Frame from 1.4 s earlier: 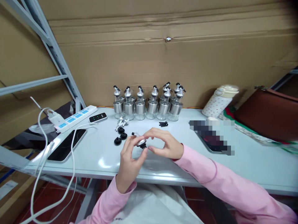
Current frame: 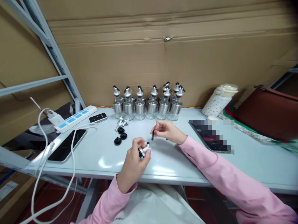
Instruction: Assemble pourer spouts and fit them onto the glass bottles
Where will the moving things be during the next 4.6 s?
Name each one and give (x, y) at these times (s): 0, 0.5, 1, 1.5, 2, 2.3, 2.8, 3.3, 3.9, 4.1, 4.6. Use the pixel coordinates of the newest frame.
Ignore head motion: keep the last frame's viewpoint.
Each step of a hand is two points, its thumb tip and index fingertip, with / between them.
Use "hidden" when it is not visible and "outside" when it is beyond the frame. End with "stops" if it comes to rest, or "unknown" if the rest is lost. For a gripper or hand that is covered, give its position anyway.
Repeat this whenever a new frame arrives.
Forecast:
black spout lever: (153, 135) (150, 145) (151, 147) (152, 149) (152, 149) (151, 148) (150, 147) (152, 148) (153, 151) (153, 148) (151, 144)
right hand: (154, 133)/(158, 132) (152, 143)/(149, 141) (153, 153)/(151, 143) (153, 153)/(151, 144) (154, 154)/(150, 145) (154, 153)/(150, 144) (152, 151)/(149, 143) (152, 150)/(149, 144) (151, 153)/(150, 147) (152, 150)/(148, 145) (153, 147)/(145, 139)

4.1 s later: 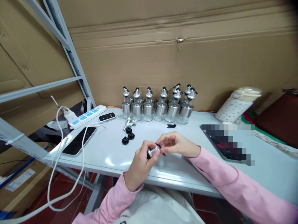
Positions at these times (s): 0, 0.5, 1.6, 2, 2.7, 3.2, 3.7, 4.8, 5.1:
black spout lever: (161, 150) (160, 146) (159, 149) (158, 148) (158, 149) (156, 147) (156, 146) (156, 148) (156, 150)
left hand: (158, 151)/(156, 148) (158, 151)/(156, 148) (156, 150)/(154, 147) (156, 151)/(154, 147) (155, 151)/(154, 147) (153, 149)/(151, 146) (152, 149)/(149, 146) (149, 149)/(147, 147) (149, 148)/(147, 147)
right hand: (160, 152)/(156, 146) (161, 149)/(153, 141) (161, 155)/(157, 144) (161, 156)/(157, 145) (161, 155)/(157, 145) (158, 154)/(157, 145) (158, 151)/(153, 142) (159, 157)/(153, 144) (158, 157)/(153, 145)

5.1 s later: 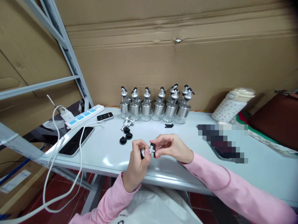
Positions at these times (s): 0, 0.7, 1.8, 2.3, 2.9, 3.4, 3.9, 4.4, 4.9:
silver pourer spout with black stopper: (146, 152) (146, 154) (162, 75) (163, 72) (163, 68) (181, 61) (168, 86) (156, 109) (163, 117)
black spout lever: (153, 149) (153, 152) (158, 71) hidden hidden hidden hidden (156, 98) hidden
glass bottle with steel sleeve: hidden hidden hidden hidden (160, 87) (156, 99) (150, 147) (150, 147) (153, 147)
left hand: (146, 148)/(144, 147) (144, 151)/(144, 153) (166, 168)/(165, 158) (164, 168)/(168, 160) (155, 153)/(157, 149) (142, 143)/(155, 145) (143, 145)/(155, 148) stops
right hand: (155, 156)/(150, 145) (155, 158)/(150, 146) (158, 72)/(158, 73) (156, 87)/(161, 85) (160, 76)/(167, 72) (164, 80)/(168, 73) (157, 98)/(159, 114) (157, 92)/(154, 105) (157, 103)/(160, 93)

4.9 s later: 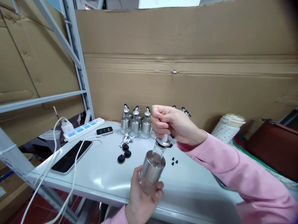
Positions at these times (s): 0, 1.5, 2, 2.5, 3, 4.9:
silver pourer spout with black stopper: (164, 140) (166, 146) (169, 123) (169, 112) (162, 109) (163, 108)
black spout lever: hidden hidden (171, 117) (170, 107) (162, 106) (163, 106)
glass bottle with steel sleeve: (152, 169) (154, 171) (158, 150) (161, 128) (158, 122) hidden
left hand: (144, 165)/(154, 170) (145, 165)/(153, 167) (146, 164)/(153, 163) (150, 168)/(153, 167) (150, 168)/(153, 168) unknown
right hand: (158, 126)/(162, 118) (155, 140)/(149, 132) (168, 133)/(163, 119) (165, 120)/(163, 106) (162, 120)/(158, 110) (169, 137)/(168, 136)

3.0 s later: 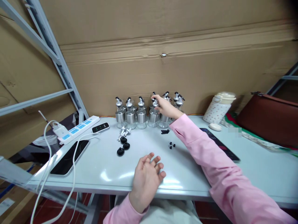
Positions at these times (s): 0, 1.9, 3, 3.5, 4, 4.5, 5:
silver pourer spout: hidden (167, 123) (164, 127) (164, 128) (163, 127) (160, 136) (161, 143)
right hand: (156, 109)/(150, 99) (164, 124)/(163, 123) (162, 127)/(160, 126) (161, 128)/(159, 126) (162, 126)/(162, 127) (159, 135)/(162, 140) (176, 148)/(174, 145)

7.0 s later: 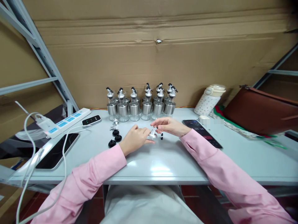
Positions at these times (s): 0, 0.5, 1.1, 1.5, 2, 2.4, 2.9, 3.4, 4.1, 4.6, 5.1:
silver pourer spout: (153, 133) (152, 133) (163, 120) (152, 123) (151, 126) (151, 126) (152, 128) (151, 130) (150, 130) (142, 126) (144, 132)
round black stopper: (118, 138) (118, 138) (118, 137) (139, 128) (144, 128) (146, 130) (146, 128) (146, 131) (145, 130) (141, 127) (143, 130)
left hand: (155, 144)/(147, 135) (152, 142)/(146, 134) (121, 134)/(118, 135) (136, 123)/(135, 128) (141, 125)/(140, 130) (146, 136)/(141, 131) (144, 130)/(142, 127) (142, 133)/(150, 127) (142, 131)/(148, 128) (143, 127)/(141, 127) (144, 132)/(142, 130)
right hand: (157, 129)/(153, 128) (157, 128)/(153, 129) (162, 111)/(162, 116) (157, 124)/(159, 121) (156, 128)/(157, 125) (156, 126)/(156, 123) (156, 128)/(155, 126) (154, 131)/(153, 128) (152, 131)/(152, 129) (147, 127)/(145, 123) (144, 134)/(144, 130)

